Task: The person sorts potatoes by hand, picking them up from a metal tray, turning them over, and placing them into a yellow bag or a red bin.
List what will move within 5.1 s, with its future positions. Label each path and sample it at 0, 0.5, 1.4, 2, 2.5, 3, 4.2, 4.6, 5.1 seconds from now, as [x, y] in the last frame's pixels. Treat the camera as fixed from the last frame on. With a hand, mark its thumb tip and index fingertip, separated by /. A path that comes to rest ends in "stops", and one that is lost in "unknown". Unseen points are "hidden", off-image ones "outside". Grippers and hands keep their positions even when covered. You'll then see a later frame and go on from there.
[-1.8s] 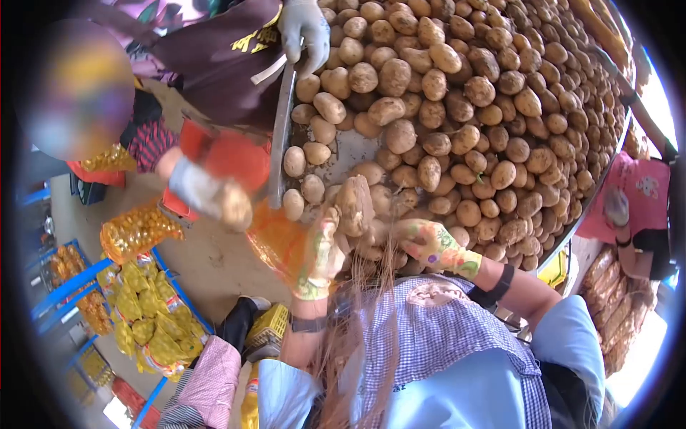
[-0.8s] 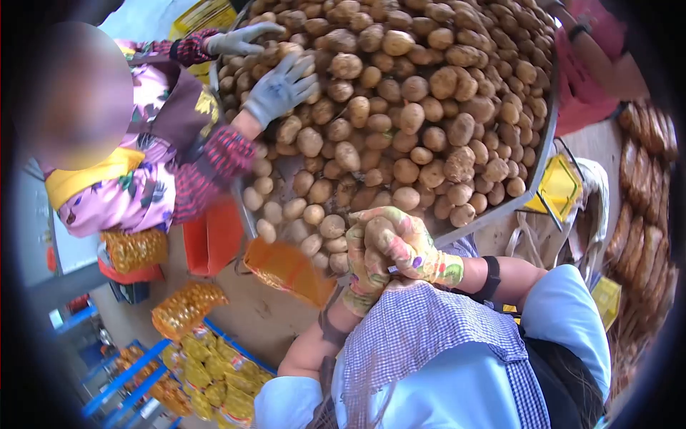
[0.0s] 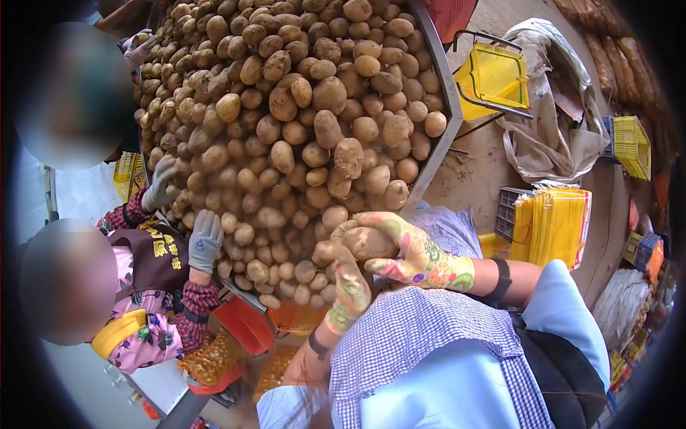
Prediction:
large oblong muddy potato: [367, 243] [425, 217] hidden hidden hidden hidden hidden hidden hidden
large oval potato: hidden hidden hidden hidden [237, 290] [278, 301] hidden hidden hidden
left hand: [324, 254]/[359, 224] [407, 232]/[396, 204] [294, 302]/[287, 299] [287, 303]/[282, 307] [260, 291]/[266, 282] [280, 316]/[257, 283] [277, 320]/[287, 302] [283, 314]/[293, 299] [290, 322]/[302, 307]
right hand: [374, 268]/[363, 216] [431, 184]/[412, 199] [300, 273]/[271, 251] [255, 260]/[233, 254] [240, 266]/[236, 276] [285, 315]/[288, 286] [313, 312]/[284, 308] [322, 310]/[290, 297] [310, 315]/[287, 298]

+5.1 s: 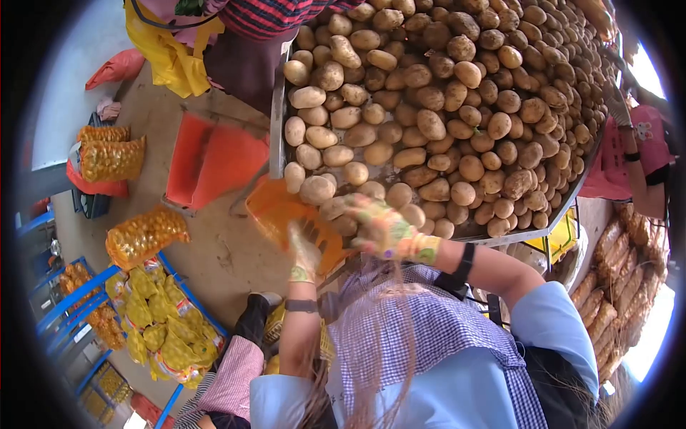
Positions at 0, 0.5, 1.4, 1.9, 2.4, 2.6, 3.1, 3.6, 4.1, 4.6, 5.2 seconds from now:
pale oval potato: [294, 177] [294, 177] [294, 177] [294, 177] [294, 177] [294, 174] [300, 190] hidden hidden hidden hidden
brown potato: hidden hidden hidden hidden hidden hidden hidden [329, 208] [425, 227] [339, 264] [270, 224]
left hand: [289, 220]/[303, 214] [333, 209]/[330, 203] [334, 234]/[311, 216] [276, 200]/[288, 194] [271, 190]/[284, 187] [268, 181]/[287, 172] [282, 186]/[292, 178] [322, 210]/[314, 191] [419, 220]/[425, 213] [289, 264]/[305, 262] [294, 290]/[282, 285]
right hand: [360, 247]/[351, 207] [385, 243]/[385, 200] [377, 212]/[377, 170] [323, 176]/[312, 133] [314, 115]/[301, 69] [338, 179]/[317, 138] [340, 146]/[325, 126] [352, 187]/[336, 192] [439, 227]/[410, 217] [345, 266]/[330, 261] [266, 228]/[266, 223]

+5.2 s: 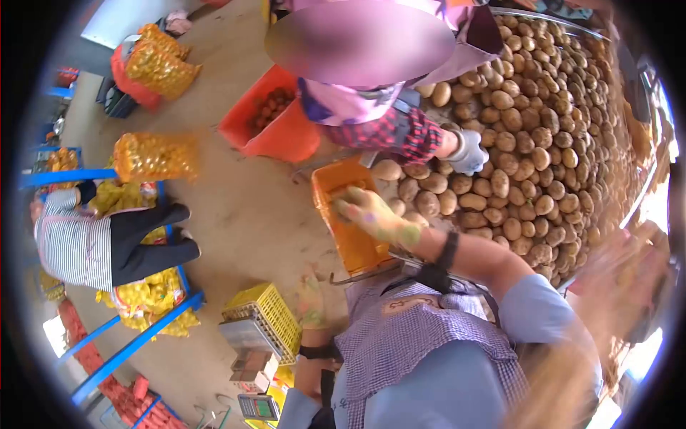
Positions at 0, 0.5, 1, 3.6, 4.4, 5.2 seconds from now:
left hand: [324, 276]/[310, 267] [398, 213]/[383, 193] [403, 206]/[387, 187] [273, 124]/[267, 113] [364, 221]/[354, 211] [366, 222]/[361, 221]
right hand: [341, 205]/[339, 201] [440, 217]/[445, 188] [418, 246]/[416, 217] [447, 221]/[445, 200] [422, 252]/[423, 215] [433, 239]/[442, 210]

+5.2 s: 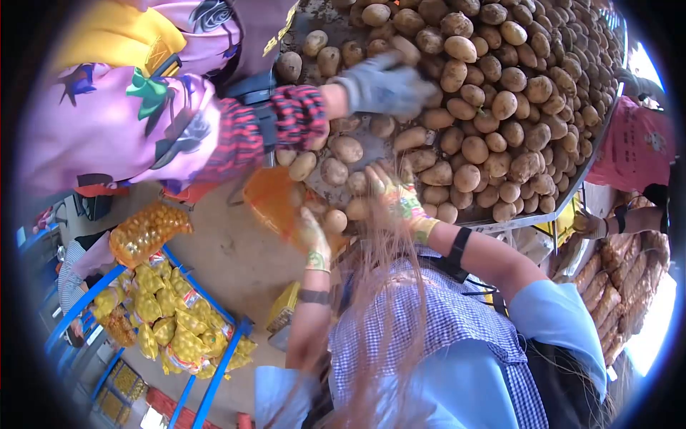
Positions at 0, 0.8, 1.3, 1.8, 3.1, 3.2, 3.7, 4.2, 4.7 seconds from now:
handful of small potatoes: hidden [341, 246] [350, 225] [361, 199] [222, 252] [205, 245] hidden hidden hidden
small tan potato: hidden hidden hidden hidden hidden hidden hidden [425, 136] [430, 254]
left hand: [310, 211]/[310, 209] [339, 230]/[337, 213] [385, 197]/[361, 171] [366, 199]/[366, 179] [209, 255]/[223, 235] [186, 243]/[200, 222] [263, 178]/[255, 164] [358, 227]/[355, 207] [437, 255]/[440, 226]
right hand: [378, 203]/[371, 168] [364, 199]/[362, 178] [457, 206]/[454, 189] [437, 198]/[426, 188] [242, 256]/[232, 228] [290, 237]/[279, 218] [425, 157]/[435, 122] [426, 160]/[423, 143] [457, 231]/[414, 236]

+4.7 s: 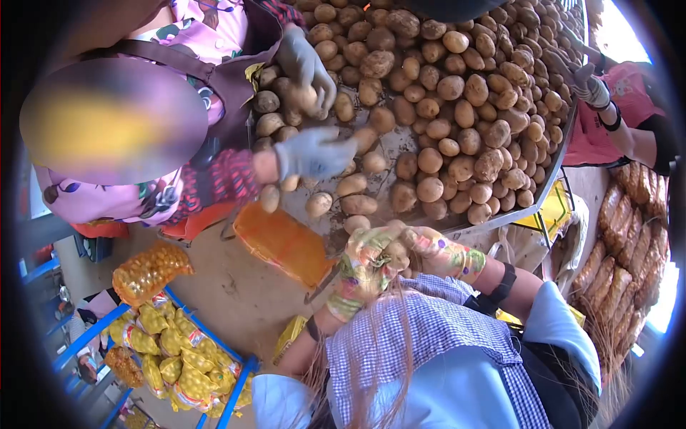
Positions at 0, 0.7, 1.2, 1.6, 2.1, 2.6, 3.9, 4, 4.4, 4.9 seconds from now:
handful of small pale potatoes: hidden hidden [354, 257] [336, 247] [354, 239] [357, 245] [338, 252] [310, 261] [244, 254] [259, 247]
left hand: [401, 255]/[399, 228] [277, 292]/[274, 292] [345, 237]/[351, 235] [333, 228]/[326, 219] [352, 222]/[349, 210] [353, 232]/[354, 199] [312, 244]/[335, 231] [285, 255]/[305, 240] [217, 255]/[234, 238] [243, 234]/[244, 222]
right hand: [414, 229]/[381, 243] [399, 234]/[391, 231] [401, 210]/[406, 175] [384, 182]/[378, 163] [361, 203]/[361, 183] [405, 175]/[399, 162] [344, 220]/[332, 195] [346, 188]/[336, 171] [315, 200]/[302, 179] [253, 241]/[239, 214]

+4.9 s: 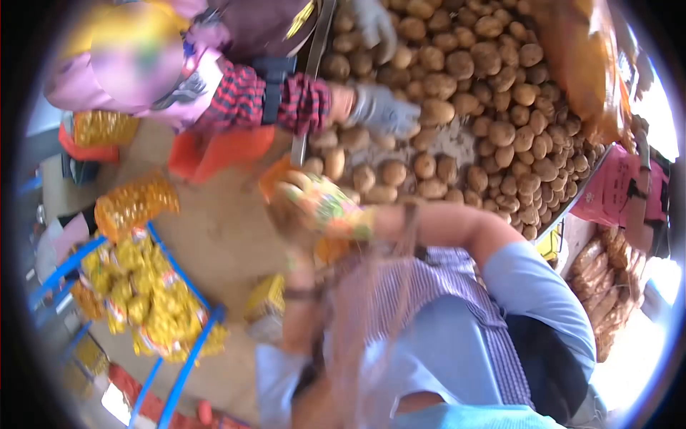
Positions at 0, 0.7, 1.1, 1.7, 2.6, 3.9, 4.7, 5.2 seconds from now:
small brown potato: hidden hidden hidden hidden hidden [448, 221] [399, 250] [341, 273]
left hand: [273, 197]/[280, 185] [228, 198]/[226, 192] [422, 213]/[422, 184] [359, 217]/[347, 200] [402, 219]/[411, 221] [443, 243]/[444, 201] [400, 256]/[410, 239] [329, 278]/[335, 263]
right hand: [295, 213]/[285, 180] [437, 196]/[432, 182] [424, 231]/[436, 197] [423, 238]/[432, 205] [447, 246]/[456, 214] [464, 216]/[464, 202] [397, 266]/[390, 251] [351, 280]/[336, 264]

